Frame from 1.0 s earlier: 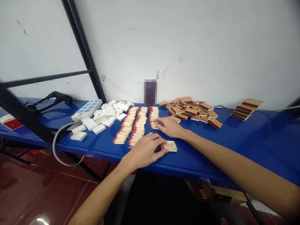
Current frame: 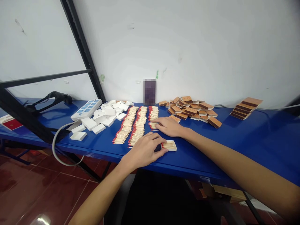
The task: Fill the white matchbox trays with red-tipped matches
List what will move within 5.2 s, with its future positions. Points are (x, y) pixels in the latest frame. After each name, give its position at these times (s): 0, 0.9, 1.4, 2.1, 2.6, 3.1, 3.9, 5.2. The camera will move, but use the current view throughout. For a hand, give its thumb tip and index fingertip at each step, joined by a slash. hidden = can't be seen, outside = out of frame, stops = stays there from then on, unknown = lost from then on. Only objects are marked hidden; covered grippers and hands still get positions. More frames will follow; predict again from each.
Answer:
bunch of red-tipped matches: (154, 126) (156, 128) (168, 133) (168, 132) (168, 130) (167, 140) (167, 142) hidden
left hand: (168, 150)/(167, 144) (168, 149)/(167, 145) (168, 150)/(167, 145) (167, 150)/(167, 144) (167, 149)/(166, 144) (165, 148)/(164, 136) (166, 148)/(169, 141) (166, 148)/(169, 142)
right hand: (155, 124)/(150, 123) (155, 127)/(158, 131) (166, 133)/(168, 134) (166, 133)/(167, 134) (166, 132)/(167, 132) (165, 142)/(165, 143) (173, 144)/(172, 144) (170, 133)/(170, 133)

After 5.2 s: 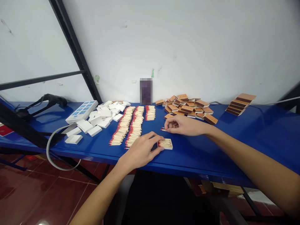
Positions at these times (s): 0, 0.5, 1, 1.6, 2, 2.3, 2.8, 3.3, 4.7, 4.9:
white matchbox tray with matches: (165, 144) (165, 144) (163, 142) (164, 142) (164, 142) (163, 141) (163, 141) (161, 139) hidden hidden
few red-tipped matches: (165, 129) (165, 130) (163, 138) hidden hidden hidden hidden hidden hidden hidden
brown matchbox sleeve: (169, 116) (169, 116) (169, 116) (170, 118) (169, 125) (168, 125) (174, 134) (172, 139) (235, 87) (261, 94)
left hand: (163, 148)/(166, 141) (163, 148)/(165, 140) (162, 146)/(160, 138) (162, 146)/(161, 142) (162, 146)/(163, 142) (161, 145)/(163, 137) (160, 143)/(164, 141) (160, 143)/(161, 135) (160, 144)/(162, 139) (160, 143)/(161, 139)
right hand: (167, 132)/(167, 133) (168, 131)/(170, 132) (167, 140)/(168, 140) (170, 122)/(167, 118) (171, 129)/(167, 126) (169, 130)/(164, 121) (177, 141)/(161, 131) (176, 145)/(159, 130) (232, 90)/(236, 85) (252, 97)/(251, 95)

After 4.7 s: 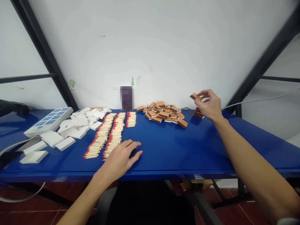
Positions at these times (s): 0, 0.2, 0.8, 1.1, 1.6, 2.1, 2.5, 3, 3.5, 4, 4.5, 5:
brown matchbox sleeve: (196, 97) (214, 103) (204, 104) (204, 103) (203, 106) stops
brown matchbox sleeve: (182, 123) (182, 123) (182, 123) (182, 123) (182, 124) (180, 121) (160, 130) stops
empty white matchbox tray: (80, 133) (80, 133) (80, 133) (80, 133) (80, 133) (81, 135) (83, 137) (78, 130) (134, 148) (143, 159) stops
small bunch of red-tipped matches: hidden hidden hidden hidden hidden hidden hidden (131, 126) (131, 126) (131, 129) (131, 132) (131, 133)
left hand: (140, 151)/(142, 146) (140, 151)/(142, 147) (140, 151)/(142, 147) (138, 148)/(139, 143) (81, 136)/(79, 131) (85, 138)/(85, 135) (88, 137)/(88, 135) (74, 132)/(82, 124) (123, 155)/(138, 152) (138, 157)/(144, 149) (136, 158)/(144, 154) (140, 162)/(141, 149)
right hand: (195, 100)/(197, 96) (209, 105)/(209, 103) (202, 108)/(201, 106) (204, 103)/(203, 102) (178, 119)/(176, 118) (177, 123)/(177, 121) (159, 131)/(156, 128) (135, 127)/(134, 128) (133, 126)/(130, 123) (133, 129)/(131, 130) (133, 128)/(132, 130) (134, 135)/(132, 136)

